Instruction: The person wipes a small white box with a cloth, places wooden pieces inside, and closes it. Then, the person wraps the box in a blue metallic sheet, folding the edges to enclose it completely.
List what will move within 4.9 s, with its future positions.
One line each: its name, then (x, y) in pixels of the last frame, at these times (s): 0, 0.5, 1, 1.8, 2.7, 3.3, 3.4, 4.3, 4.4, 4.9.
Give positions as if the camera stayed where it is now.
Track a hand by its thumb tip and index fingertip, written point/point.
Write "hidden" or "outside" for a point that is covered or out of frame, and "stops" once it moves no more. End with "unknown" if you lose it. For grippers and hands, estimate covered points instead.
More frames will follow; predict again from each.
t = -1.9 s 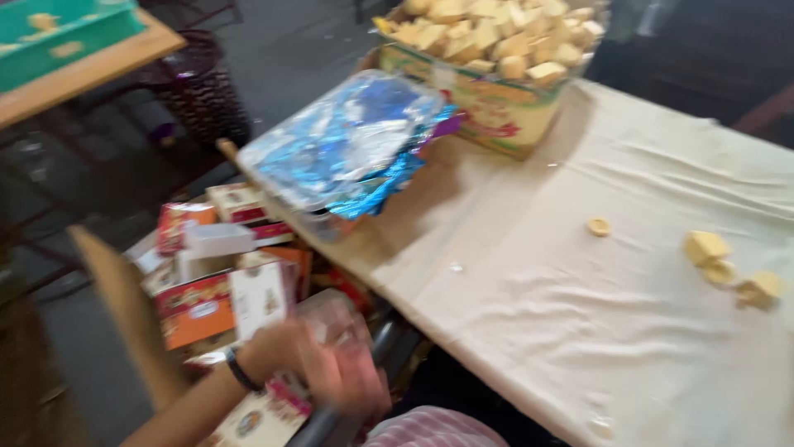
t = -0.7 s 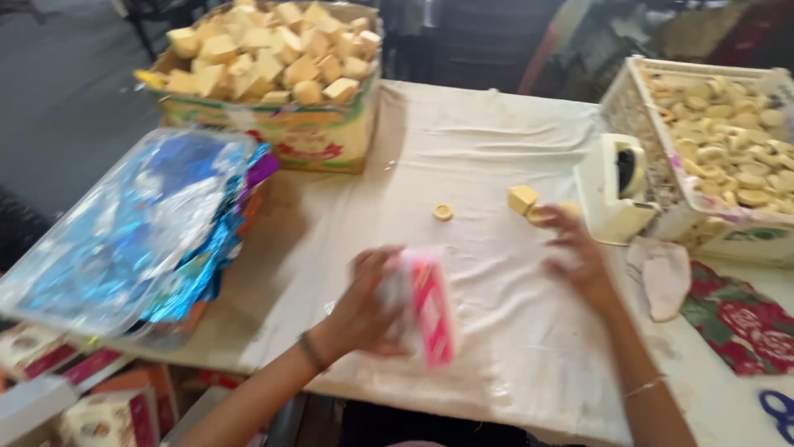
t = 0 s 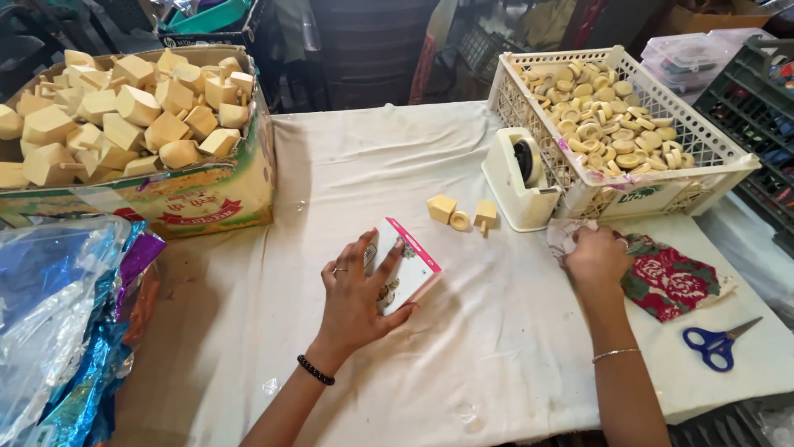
white and pink printed box lid: (402, 266) (408, 272) (410, 285) (420, 268) (437, 284) (436, 281) (436, 279) (412, 260) (408, 263) (441, 276)
white box base: hidden hidden (396, 252) hidden (380, 269) stops
pale pink cloth: (564, 236) (551, 258) (425, 280) (415, 283) (446, 266) (469, 242) (477, 231) (454, 282) (444, 297) (448, 240)
left hand: (416, 308)/(398, 244) (418, 317)/(406, 251) (420, 322)/(403, 282) (414, 328)/(384, 262) (417, 323)/(439, 351) (411, 321)/(436, 358) (412, 322)/(433, 360) (407, 311)/(417, 337) (406, 307)/(414, 334) (406, 305)/(389, 279)
right hand: (564, 254)/(579, 235) (561, 255)/(563, 248) (442, 288)/(432, 271) (437, 301)/(427, 285) (473, 278)/(466, 262) (482, 266)/(472, 246) (488, 255)/(482, 237) (460, 277)/(451, 270) (447, 291)/(437, 283) (457, 282)/(450, 272)

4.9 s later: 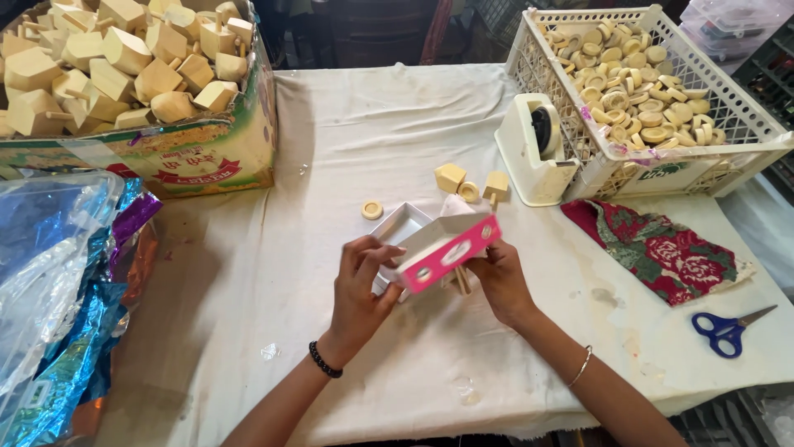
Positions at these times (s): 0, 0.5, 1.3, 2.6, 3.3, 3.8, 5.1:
white and pink printed box lid: (448, 250) (401, 238) (416, 230) (400, 221) (457, 279) (427, 286) (316, 231)
pale pink cloth: (457, 211) (466, 229) (482, 226) (432, 267) (495, 253) (416, 332) (404, 273)
left hand: (409, 278)/(392, 250) (407, 272)/(404, 259) (410, 274)/(402, 257) (358, 239)/(373, 223) (414, 279)/(426, 242) (403, 276)/(436, 287) (360, 237)/(333, 193)
right hand: (462, 256)/(456, 245) (463, 253)/(458, 232) (475, 244)/(471, 227) (448, 273)/(445, 268) (472, 267)/(477, 249) (428, 332)/(426, 324) (426, 291)/(420, 269)

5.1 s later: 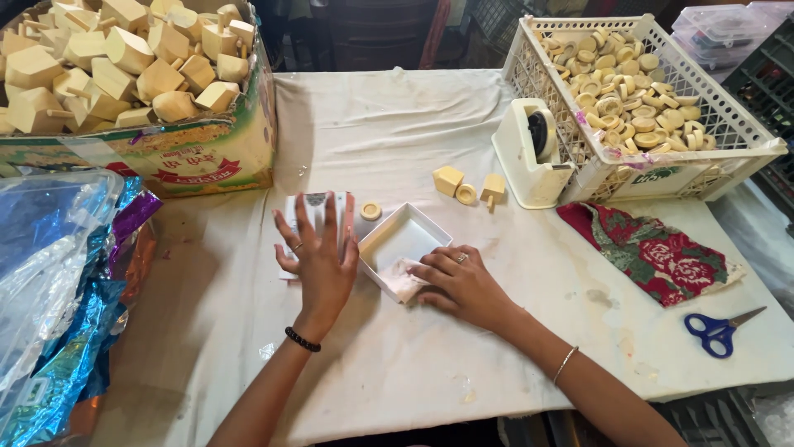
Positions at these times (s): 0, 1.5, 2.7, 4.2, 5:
white and pink printed box lid: (315, 233) (298, 242) stops
white box base: (404, 251) (420, 263) (427, 268) (433, 264) (419, 236)
pale pink cloth: (402, 276) (412, 277) hidden (446, 267) (462, 244)
left hand: (358, 240)/(332, 196) (402, 323)/(375, 230) (404, 317)/(411, 253) (404, 315)/(401, 240) (417, 285)/(386, 236)
right hand: (423, 294)/(417, 272) (441, 301)/(423, 295) (434, 293)/(421, 274) (465, 288)/(443, 284) (467, 261)/(466, 241)

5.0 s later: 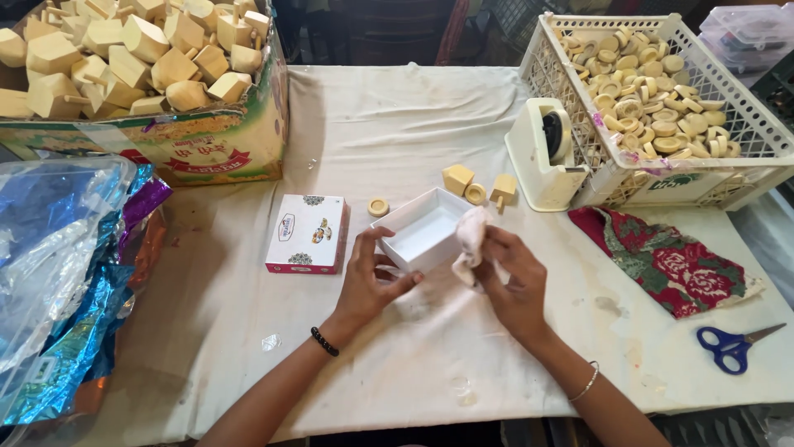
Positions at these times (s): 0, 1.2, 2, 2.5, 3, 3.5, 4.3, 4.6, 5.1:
white box base: (427, 232) (434, 240) (456, 260) (461, 264) (460, 264) (406, 247) (418, 277) (423, 298) (426, 285)
pale pink cloth: (470, 242) (489, 215) (487, 209) (488, 209) (483, 215) (460, 239) (470, 228) (460, 238) (458, 226)
left hand: (423, 281)/(393, 230) (421, 282)/(396, 247) (429, 311)/(412, 258) (430, 317)/(415, 263) (425, 310)/(417, 249) (360, 233)/(379, 218) (384, 256)/(409, 248) (391, 266)/(419, 267) (405, 267)/(422, 259)
right hand: (475, 259)/(475, 239) (500, 230)/(492, 210) (498, 227)/(492, 210) (494, 227)/(488, 212) (500, 221)/(483, 213) (469, 254)/(463, 239) (477, 240)/(470, 228) (477, 244)/(461, 239) (452, 264)/(444, 244)

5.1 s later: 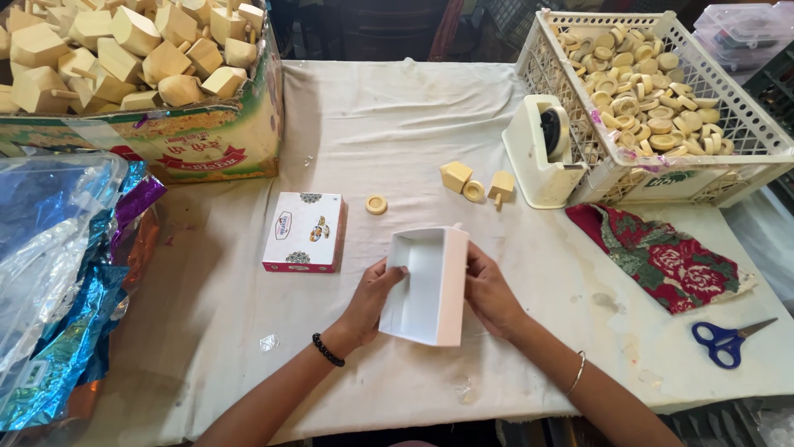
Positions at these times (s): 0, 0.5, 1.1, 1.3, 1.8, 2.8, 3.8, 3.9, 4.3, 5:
white box base: (424, 286) (411, 275) (438, 307) (432, 276) (425, 238) stops
pale pink cloth: (458, 227) (455, 293) (562, 229) stops
wooden spinning top: (455, 175) (455, 175) (455, 175) (455, 175) (465, 181) hidden (428, 262) stops
wooden spinning top: (501, 186) (501, 186) (501, 186) (501, 186) (501, 186) (501, 186) (496, 174) (483, 159) (411, 213) (411, 225)
left hand: (403, 268)/(419, 259) (397, 264)/(404, 255) (429, 272)/(437, 238) (437, 242)/(450, 225) (456, 174)/(480, 163) (457, 228)/(429, 232) (415, 290)/(417, 245) (418, 293)/(420, 248) (414, 284)/(418, 248) (410, 283)/(418, 249)
right hand: (451, 264)/(442, 244) (451, 285)/(432, 262) (598, 203)/(583, 189) (588, 204)/(575, 191) (547, 212)/(542, 207) (523, 219)/(519, 215) (491, 176)/(506, 154) (482, 170)/(494, 141) (425, 214)/(411, 193) (420, 235)/(429, 221)

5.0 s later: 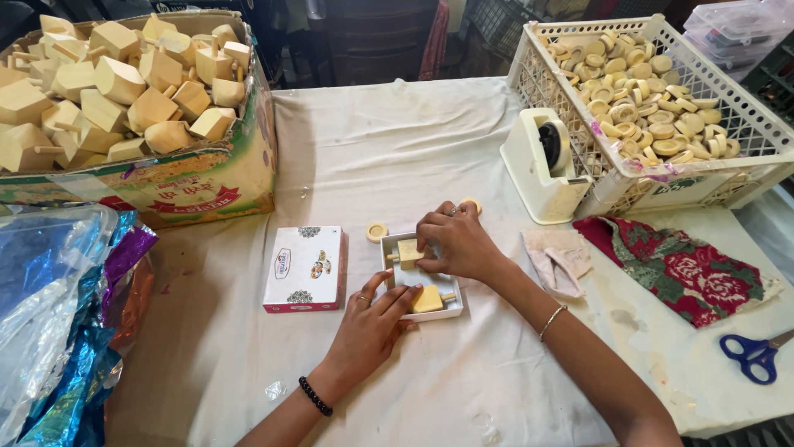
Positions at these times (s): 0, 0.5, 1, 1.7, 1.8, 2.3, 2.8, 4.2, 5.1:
round wooden disc: (377, 232) (377, 232) (377, 232) (377, 232) (377, 232) (377, 232) (377, 232) (379, 233) (407, 284)
left hand: (413, 322)/(418, 286) (410, 324)/(417, 287) (412, 325)/(419, 291) (410, 325)/(418, 291) (410, 324)/(419, 291) (410, 324)/(419, 291) (403, 322)/(417, 286) (368, 246)/(380, 239) (397, 284)/(393, 290)
right hand: (420, 269)/(427, 254) (423, 258)/(433, 244) (418, 264)/(422, 241) (419, 251)/(424, 241) (416, 256)/(421, 238) (414, 270)/(405, 233) (412, 261)/(411, 229) (480, 228)/(480, 224) (485, 225)/(482, 224)

